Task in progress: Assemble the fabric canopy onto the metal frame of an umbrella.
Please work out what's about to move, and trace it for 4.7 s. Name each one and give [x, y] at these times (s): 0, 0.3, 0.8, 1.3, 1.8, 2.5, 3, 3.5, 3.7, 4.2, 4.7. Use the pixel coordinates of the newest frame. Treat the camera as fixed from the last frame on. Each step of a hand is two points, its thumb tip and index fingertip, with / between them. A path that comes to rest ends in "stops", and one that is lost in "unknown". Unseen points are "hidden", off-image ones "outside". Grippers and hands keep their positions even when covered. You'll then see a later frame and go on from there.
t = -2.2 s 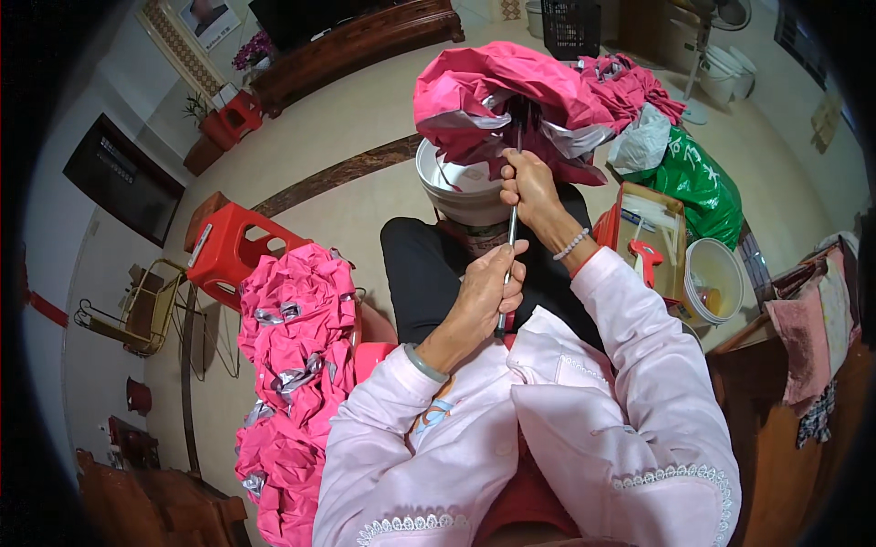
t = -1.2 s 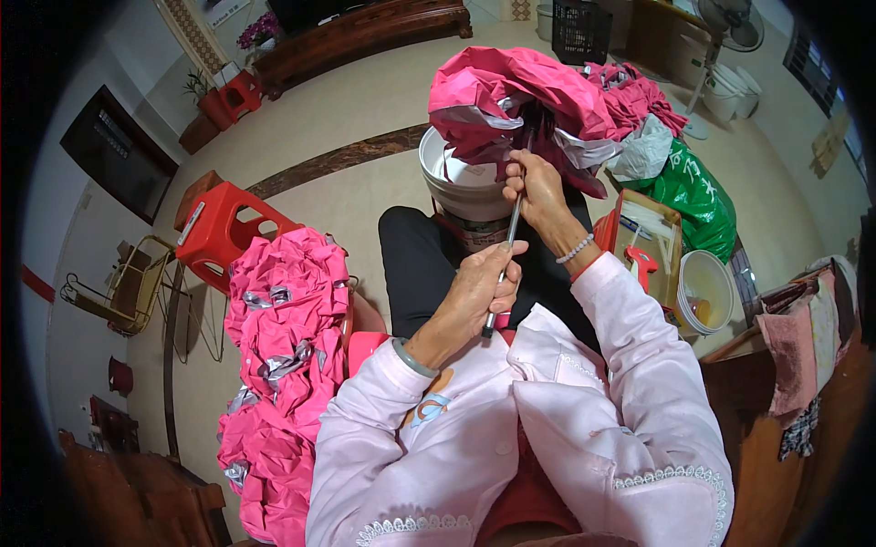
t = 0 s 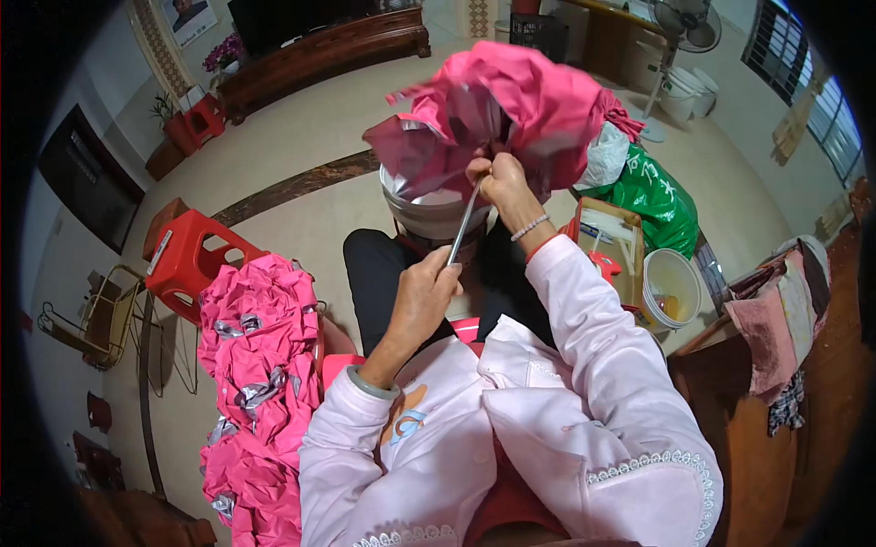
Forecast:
pink umbrella with silver lining: [498, 118] [508, 63] [506, 53] [496, 62] [509, 12] [564, 5] [578, 2] outside [490, 10] [428, 161] [429, 165]
left hand: [454, 269]/[456, 255] [461, 267]/[460, 243] [463, 265]/[470, 246] [471, 266]/[492, 263] [488, 269]/[508, 261] [496, 312]/[522, 317] [497, 320]/[524, 320] [425, 250]/[416, 223] [366, 252]/[366, 246] [399, 271]/[409, 266] [379, 275]/[383, 268]
right hand: [497, 133]/[489, 136] [505, 102]/[493, 117] [500, 102]/[491, 112] [491, 109]/[486, 118] [505, 45]/[492, 58] [561, 18]/[541, 27] [574, 21]/[554, 28] outside outside [399, 268]/[388, 251] [512, 264]/[512, 265]

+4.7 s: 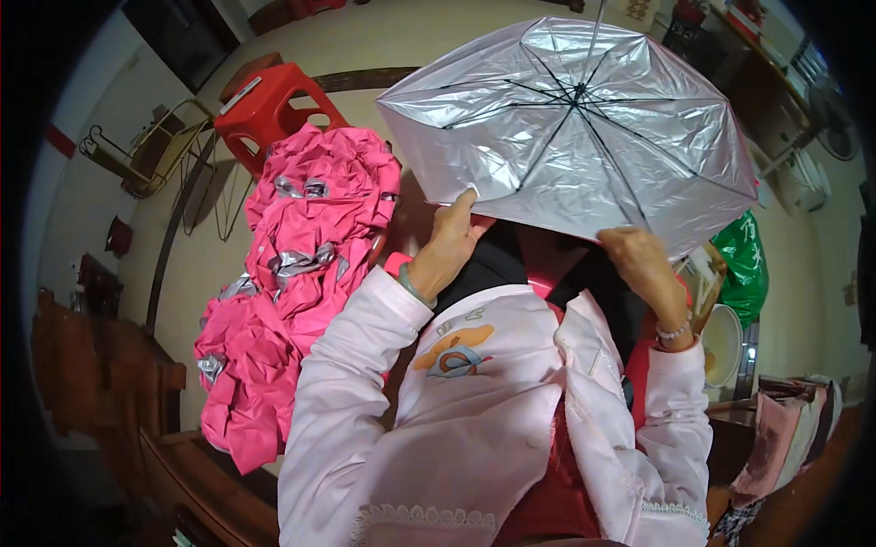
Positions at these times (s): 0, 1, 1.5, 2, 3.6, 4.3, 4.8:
pink umbrella with silver lining: [575, 109] [592, 122] [587, 128] [584, 208] [598, 208] [593, 128] [587, 127]
left hand: [477, 192]/[483, 188] [497, 186]/[493, 174] [537, 228]/[537, 229] [497, 217]/[499, 216] [525, 240]/[527, 232] [404, 148]/[411, 149] [502, 181]/[515, 184]
right hand: [614, 243]/[613, 244] [696, 265]/[697, 269] [643, 284]/[641, 270] [570, 287]/[563, 269] [562, 283]/[570, 272] [636, 287]/[640, 284] [633, 286]/[641, 286]

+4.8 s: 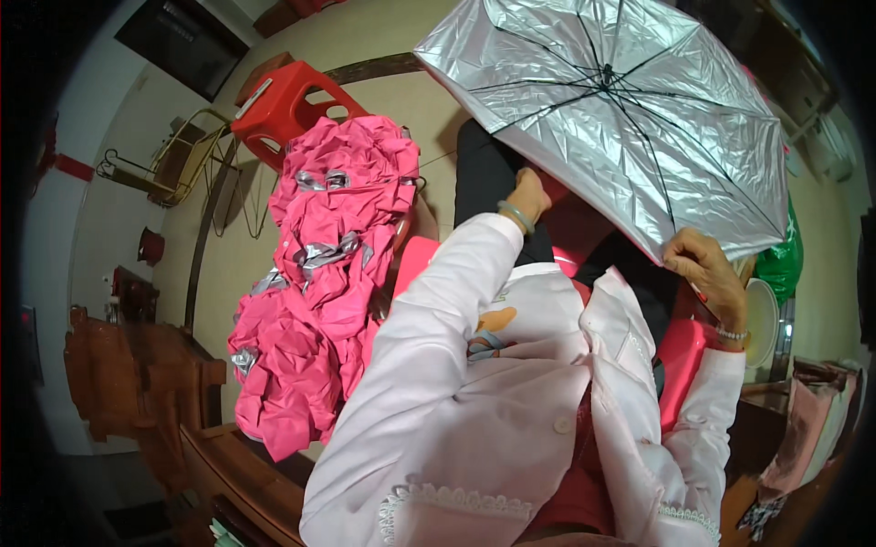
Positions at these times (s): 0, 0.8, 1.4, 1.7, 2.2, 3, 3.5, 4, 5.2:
pink umbrella with silver lining: [606, 93] [615, 106] [612, 114] [601, 113] [605, 113] [624, 115] [630, 109] [620, 109] [592, 175]
left hand: [528, 156]/[541, 159] [471, 139]/[472, 137] [534, 215]/[528, 227] [505, 183]/[509, 187] [440, 128]/[439, 125] [533, 207]/[526, 194] [568, 202]/[554, 202] [582, 200]/[579, 198] [532, 149]/[525, 148]
right hand: [666, 262]/[674, 262] [695, 278]/[699, 271] [611, 239]/[611, 225] [543, 219]/[542, 210] [609, 206]/[611, 202] [581, 234]/[584, 227] [577, 219]/[576, 209] [590, 239]/[590, 237] [586, 253]/[591, 248]

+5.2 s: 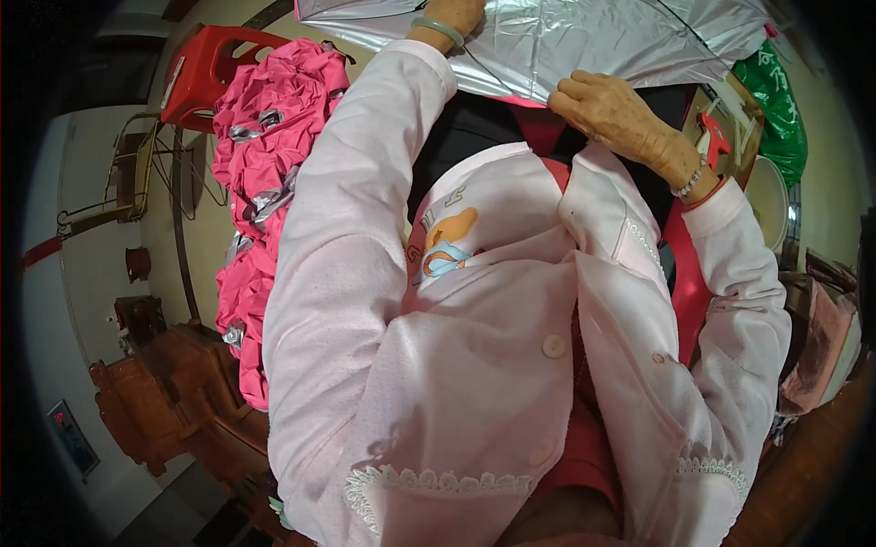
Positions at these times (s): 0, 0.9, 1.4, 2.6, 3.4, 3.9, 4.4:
pink umbrella with silver lining: [554, 27] outside outside outside outside outside outside
left hand: [476, 17]/[468, 18] [451, 53]/[450, 47] [468, 65]/[461, 67] [457, 40]/[453, 29] [473, 30]/[471, 26] [435, 48]/[429, 40] [459, 45]/[446, 39]
right hand: [567, 117]/[571, 110] [616, 156]/[596, 123] [684, 108]/[679, 83] [640, 114]/[639, 115] [602, 136]/[602, 132] [639, 118]/[641, 111] [592, 130]/[597, 124]

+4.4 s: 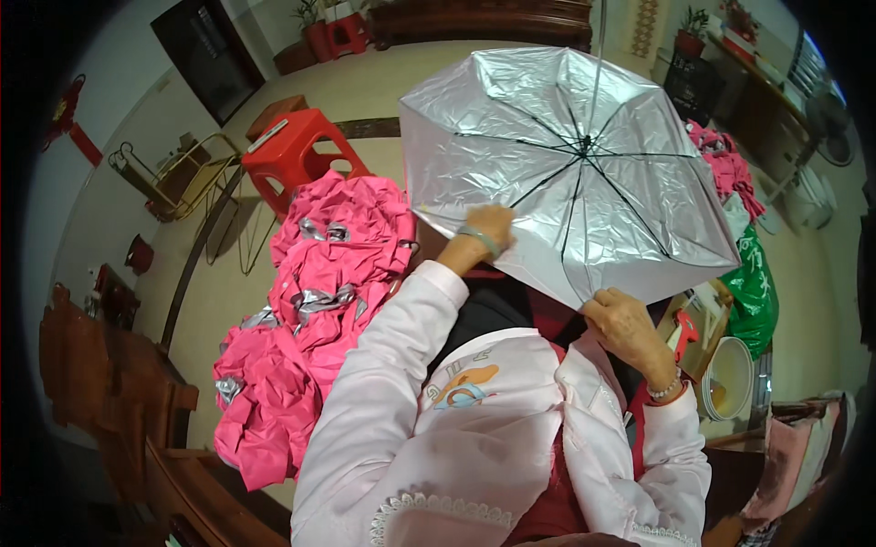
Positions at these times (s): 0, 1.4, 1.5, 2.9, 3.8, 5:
pink umbrella with silver lining: [575, 159] [591, 192] [588, 193] [572, 197] [593, 231] [577, 159]
left hand: [512, 237]/[504, 228] [501, 223]/[500, 231] [506, 224]/[505, 233] [546, 287]/[541, 282] [554, 289]/[549, 283] [527, 245]/[524, 259]
right hand: [593, 322]/[598, 318] [591, 302]/[587, 296] [586, 302]/[581, 294] [591, 295]/[590, 287] [598, 312]/[594, 306] [634, 285]/[631, 261]

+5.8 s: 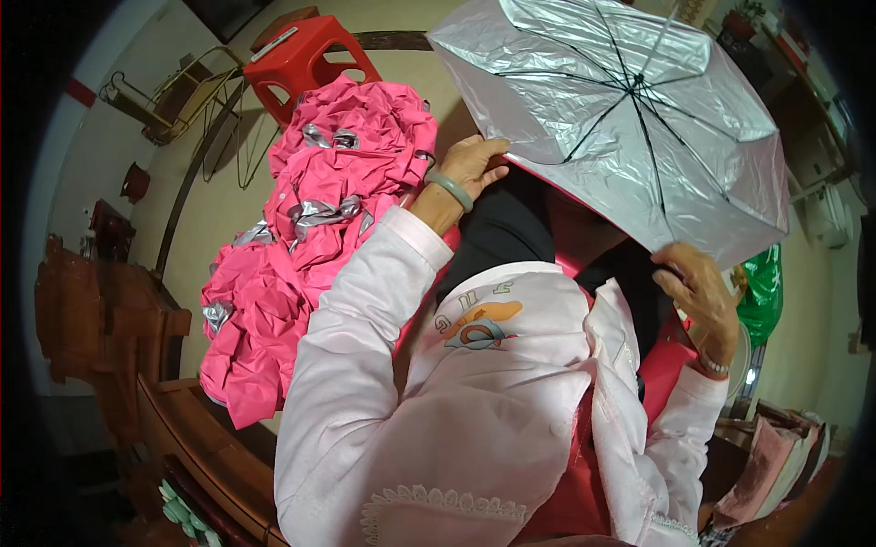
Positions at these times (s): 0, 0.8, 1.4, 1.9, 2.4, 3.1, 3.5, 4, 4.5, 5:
pink umbrella with silver lining: [630, 101] [630, 161] [640, 118] [646, 105] [648, 114] [643, 124] [650, 131] [643, 129] [639, 117] [628, 121]
left hand: [505, 141]/[503, 141] [545, 195]/[541, 201] [529, 183]/[531, 185] [504, 159]/[497, 157] [510, 163]/[503, 161] [474, 147]/[477, 141] [565, 231]/[563, 249] [569, 187]/[540, 170] [546, 155]/[538, 154] [540, 169]/[535, 167]
right hand: [664, 275]/[665, 261] [571, 219]/[581, 211] [565, 229]/[577, 223] [574, 237]/[581, 230] [603, 249]/[612, 253] [669, 254]/[678, 258] [627, 272]/[624, 257] [702, 279]/[700, 273] [713, 275]/[711, 267] [725, 272]/[728, 257]

